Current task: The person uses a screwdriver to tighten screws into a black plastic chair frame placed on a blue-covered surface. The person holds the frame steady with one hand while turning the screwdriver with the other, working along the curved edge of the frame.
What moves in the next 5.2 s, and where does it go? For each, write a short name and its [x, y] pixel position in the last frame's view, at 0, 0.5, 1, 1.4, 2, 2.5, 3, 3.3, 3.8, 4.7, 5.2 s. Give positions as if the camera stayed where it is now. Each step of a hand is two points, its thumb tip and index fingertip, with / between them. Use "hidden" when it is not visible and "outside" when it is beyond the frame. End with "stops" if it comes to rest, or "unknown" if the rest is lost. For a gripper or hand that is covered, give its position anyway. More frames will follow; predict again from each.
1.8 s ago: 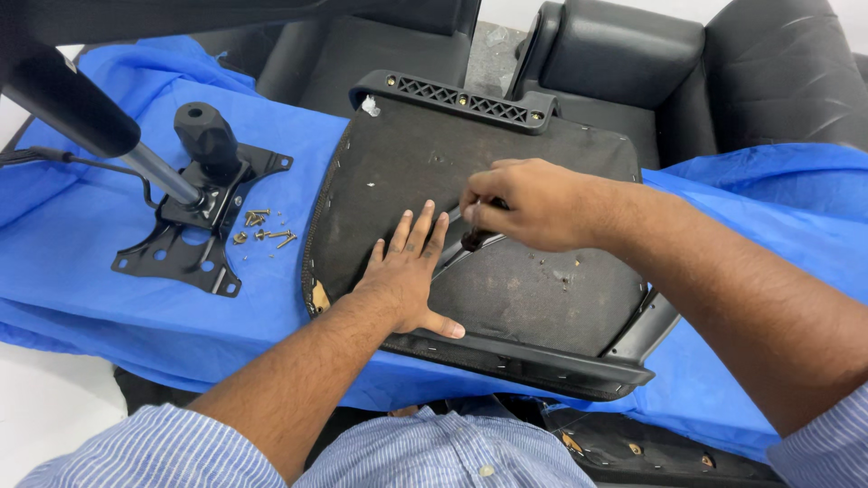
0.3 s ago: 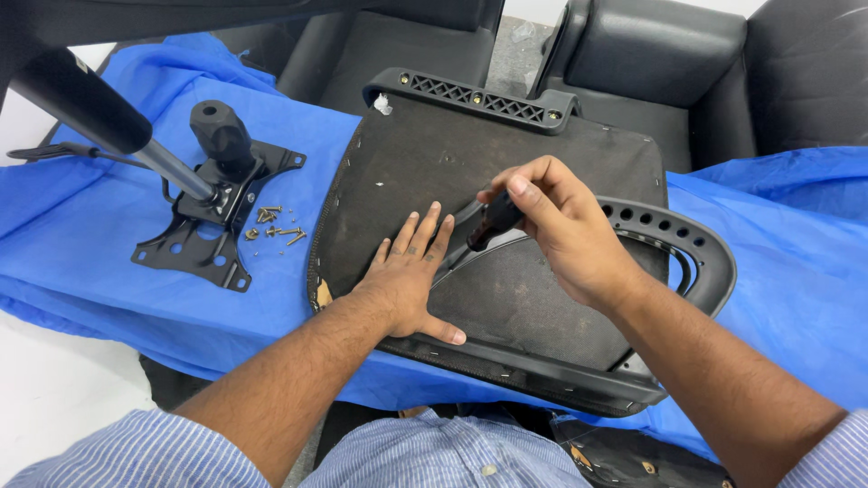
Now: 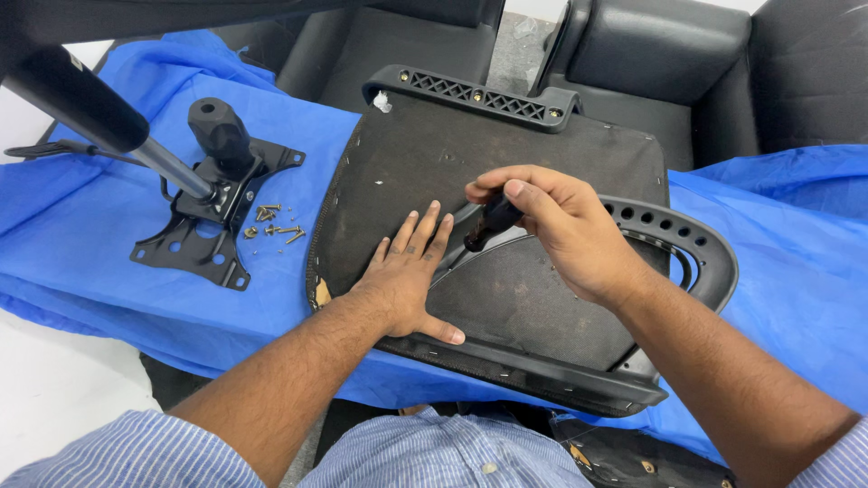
right hand: [515, 185]/[484, 188] [524, 177]/[510, 188] [529, 184]/[506, 182] [514, 193]/[490, 190] [521, 179]/[497, 201] [509, 201]/[515, 201] [483, 235]/[493, 208] [471, 231]/[483, 216] [462, 217]/[470, 171] [473, 215]/[493, 179] [488, 207]/[498, 166]

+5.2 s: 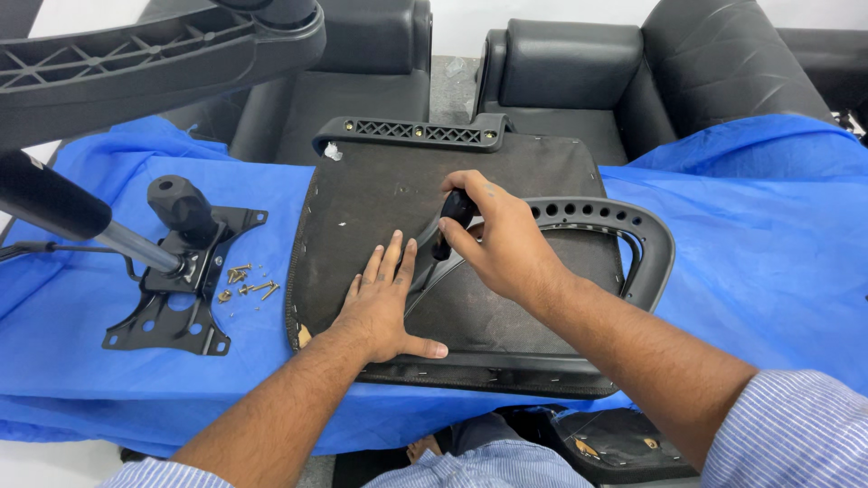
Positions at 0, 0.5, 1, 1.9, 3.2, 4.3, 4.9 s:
right hand: [443, 224]/[445, 186] [431, 227]/[433, 191] [432, 214]/[420, 193] [462, 200]/[435, 192] [444, 209]/[437, 192] [446, 200]/[424, 195] [442, 202]/[431, 186]

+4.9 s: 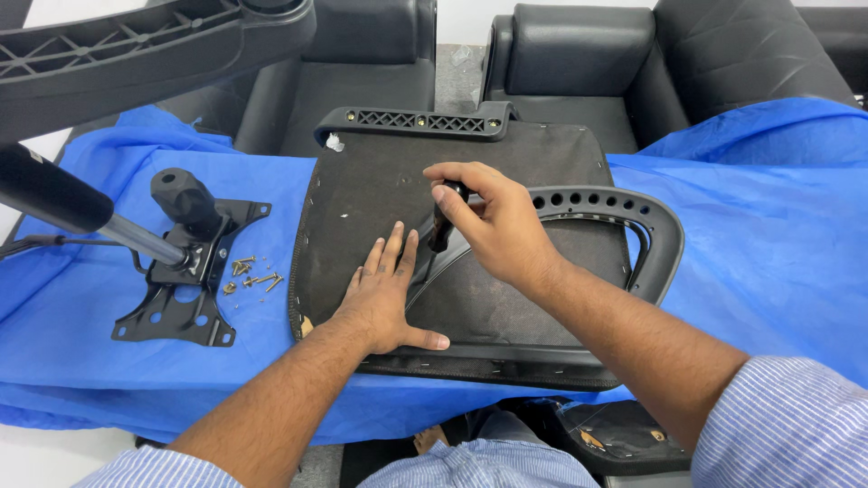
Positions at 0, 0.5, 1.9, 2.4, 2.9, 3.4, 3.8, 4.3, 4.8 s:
right hand: [440, 194]/[429, 178] [432, 190]/[423, 177] [434, 218]/[449, 212] [437, 225]/[430, 209] [428, 213]/[427, 187] [432, 214]/[434, 198] [446, 195]/[432, 174] [443, 189]/[449, 186] [429, 224]/[441, 189]

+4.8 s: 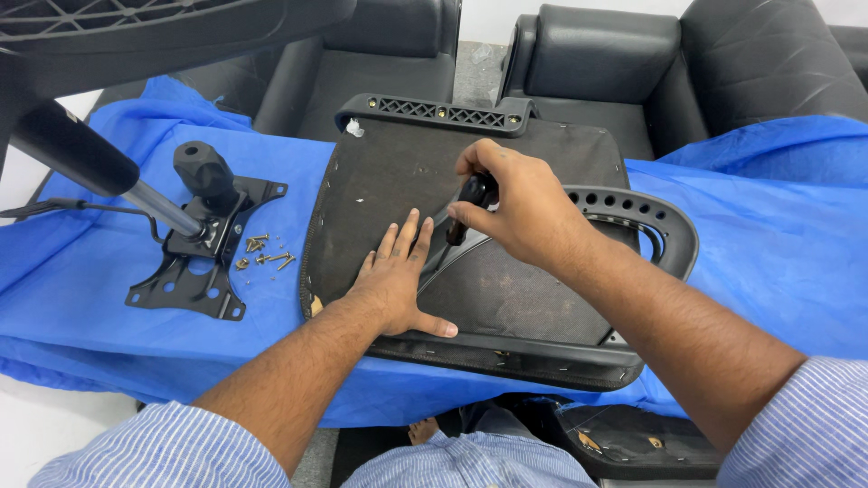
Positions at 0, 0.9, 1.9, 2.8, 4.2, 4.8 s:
black-handled screwdriver: [458, 228] [462, 225] [467, 226] [462, 236] [469, 233] [469, 245]
right hand: [452, 210]/[466, 176] [482, 180]/[469, 169] [474, 184]/[475, 182] [452, 222]/[466, 215] [469, 210]/[477, 206] [474, 234]/[477, 221]

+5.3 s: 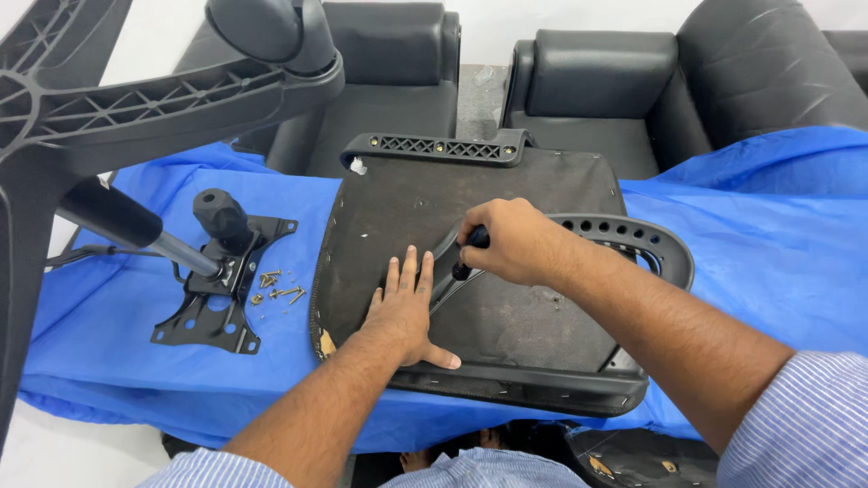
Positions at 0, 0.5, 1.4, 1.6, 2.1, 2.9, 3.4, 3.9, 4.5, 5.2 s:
right hand: [467, 258]/[470, 246] [450, 243]/[472, 223] [460, 270]/[470, 243] [459, 250]/[475, 243] [465, 269]/[463, 257] [456, 258]/[459, 248] [458, 271]/[461, 253] [460, 265]/[473, 254] [465, 269]/[472, 254] [465, 281]/[468, 260]

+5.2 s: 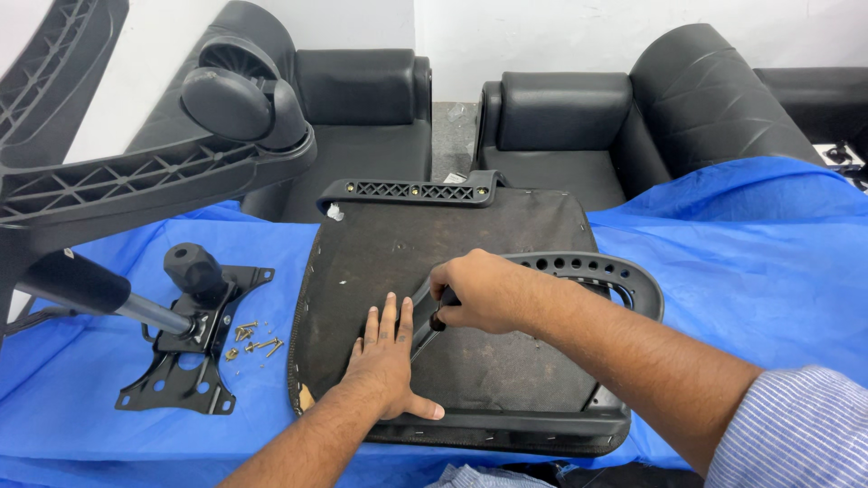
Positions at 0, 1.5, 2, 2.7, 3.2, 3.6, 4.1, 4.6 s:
right hand: [445, 323]/[447, 300] [447, 313]/[450, 303] [445, 317]/[445, 300] [447, 323]/[444, 307] [441, 299]/[443, 281] [442, 304]/[443, 294] [444, 300]/[441, 284] [435, 280]/[437, 271]

